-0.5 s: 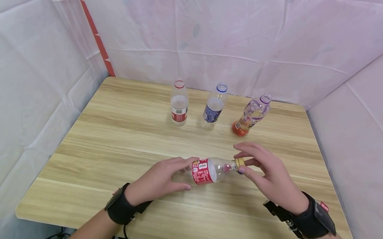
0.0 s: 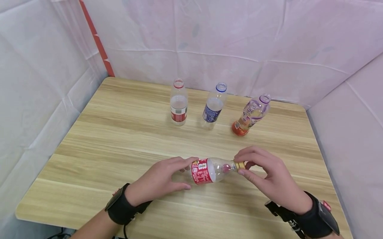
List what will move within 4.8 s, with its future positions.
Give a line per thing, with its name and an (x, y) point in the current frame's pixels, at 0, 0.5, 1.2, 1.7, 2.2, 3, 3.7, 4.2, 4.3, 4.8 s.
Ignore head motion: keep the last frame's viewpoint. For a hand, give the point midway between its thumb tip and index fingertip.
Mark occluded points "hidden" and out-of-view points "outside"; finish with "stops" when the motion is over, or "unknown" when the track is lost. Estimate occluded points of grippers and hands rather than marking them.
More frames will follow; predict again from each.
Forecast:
clear bottle with red label and yellow neck ring: (208, 171) (208, 171) (208, 171) (208, 170) (207, 168) (206, 165) (207, 163) (235, 176) (240, 181) (277, 157)
yellow bottle cap: (241, 165) (240, 163) (241, 163) (243, 165) (259, 160) (259, 172) (261, 175) stops
left hand: (201, 177) (201, 177) (201, 177) (201, 177) (200, 175) (199, 173) (203, 171) (228, 182) (234, 186) (233, 179)
right hand: (244, 169) (243, 166) (244, 165) (248, 172) (266, 166) (266, 175) (290, 173) (260, 189) (257, 188) (289, 157)

